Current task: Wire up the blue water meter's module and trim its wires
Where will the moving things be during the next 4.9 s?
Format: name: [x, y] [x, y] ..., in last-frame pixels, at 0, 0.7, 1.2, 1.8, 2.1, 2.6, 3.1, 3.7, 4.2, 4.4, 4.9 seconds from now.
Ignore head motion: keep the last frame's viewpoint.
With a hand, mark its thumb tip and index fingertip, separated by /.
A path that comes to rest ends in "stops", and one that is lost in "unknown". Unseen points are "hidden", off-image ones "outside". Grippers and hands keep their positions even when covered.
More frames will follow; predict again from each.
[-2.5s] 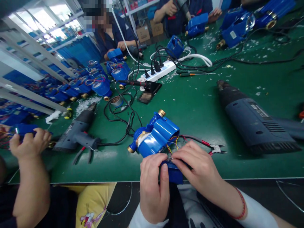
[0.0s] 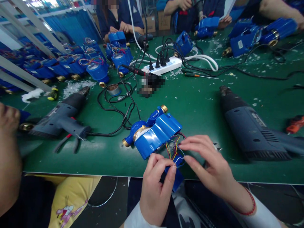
small blue module with wires: [176, 173] [175, 173] [172, 171] [171, 171] [172, 171] [174, 171] [174, 170] [172, 172] [168, 174] stops
left hand: [172, 165]/[176, 168] [170, 166]/[175, 169] [168, 165]/[171, 169] [166, 165]/[169, 170] [164, 164]/[168, 168] [169, 165]/[174, 164] [164, 162]/[170, 169] [161, 161]/[167, 170] [151, 159]/[157, 164] [151, 160]/[158, 168] [154, 167]/[163, 169]
right hand: [187, 152]/[182, 151] [190, 150]/[185, 154] [181, 160]/[180, 164] [179, 159]/[178, 158] [180, 158]/[176, 156] [178, 155]/[181, 162] [175, 154]/[177, 160] [176, 153]/[176, 161] [181, 150]/[180, 157] [180, 151]/[180, 157] [177, 164]/[170, 156]

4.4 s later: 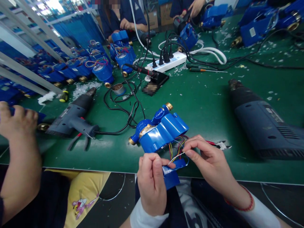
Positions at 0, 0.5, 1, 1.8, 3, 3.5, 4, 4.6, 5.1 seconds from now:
left hand: [156, 158]/[164, 166] [159, 164]/[168, 167] [173, 162]/[176, 164] [171, 160]/[174, 164] [174, 163]/[179, 167] [172, 162]/[177, 166] [172, 164]/[178, 162] [179, 166]/[182, 163] [178, 162]/[181, 164]
right hand: [186, 148]/[186, 155] [183, 162]/[176, 154] [179, 152]/[180, 162] [180, 152]/[181, 163] [180, 155]/[177, 162] [200, 144]/[200, 149] [184, 162]/[181, 166] [186, 158]/[183, 159] [188, 156]/[185, 158]

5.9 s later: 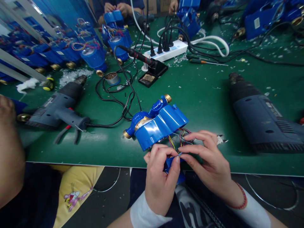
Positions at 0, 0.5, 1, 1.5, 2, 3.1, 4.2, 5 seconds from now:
left hand: [175, 157]/[178, 159] [176, 156]/[180, 157] [177, 156]/[182, 157] [176, 155]/[181, 156] [176, 156]/[182, 156] [177, 155]/[183, 156] [175, 155]/[181, 158] [177, 156]/[181, 161]
right hand: [184, 152]/[182, 151] [186, 152]/[183, 154] [188, 151]/[183, 155] [195, 145]/[196, 148] [186, 157]/[180, 154] [187, 152]/[184, 156] [190, 152]/[187, 150] [191, 148]/[192, 152]

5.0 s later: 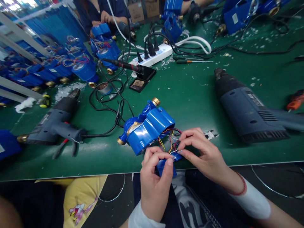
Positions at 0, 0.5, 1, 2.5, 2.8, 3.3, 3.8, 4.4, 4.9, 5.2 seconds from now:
small blue module with wires: [168, 164] [169, 165] [168, 165] [167, 165] [172, 160] stops
left hand: [168, 157]/[172, 161] [167, 158]/[172, 162] [164, 159]/[170, 163] [174, 159]/[177, 161] [176, 159]/[181, 159] stops
right hand: [181, 147]/[180, 151] [183, 152]/[181, 156] [193, 141]/[193, 147] [181, 159]/[178, 161] [183, 159]/[179, 159] [185, 156]/[182, 159] [185, 158]/[181, 161] [184, 153]/[182, 160] [184, 152]/[182, 159] [184, 150]/[177, 150]

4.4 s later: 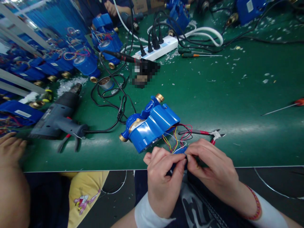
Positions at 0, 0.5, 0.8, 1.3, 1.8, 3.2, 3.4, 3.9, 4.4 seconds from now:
small blue module with wires: [177, 158] [177, 158] [177, 158] [176, 161] [176, 160] [168, 167] [167, 167] [167, 169] [171, 168]
red-handled wire cutters: [212, 135] [212, 135] [212, 135] [212, 135] [212, 135] [210, 133] [208, 108] [210, 100] [210, 100]
left hand: [180, 158]/[186, 160] [181, 158]/[186, 159] [181, 157]/[186, 158] [179, 157]/[184, 158] [178, 151]/[183, 159] [164, 164]/[163, 157] [163, 163]/[161, 155] [167, 168]/[166, 155] [174, 163]/[178, 152]
right hand: [190, 153]/[187, 160] [189, 152]/[187, 159] [190, 150]/[182, 150] [187, 148]/[182, 154] [190, 148]/[184, 150] [198, 155]/[196, 143] [208, 133]/[204, 124] [189, 141]/[184, 146] [191, 141]/[183, 143]

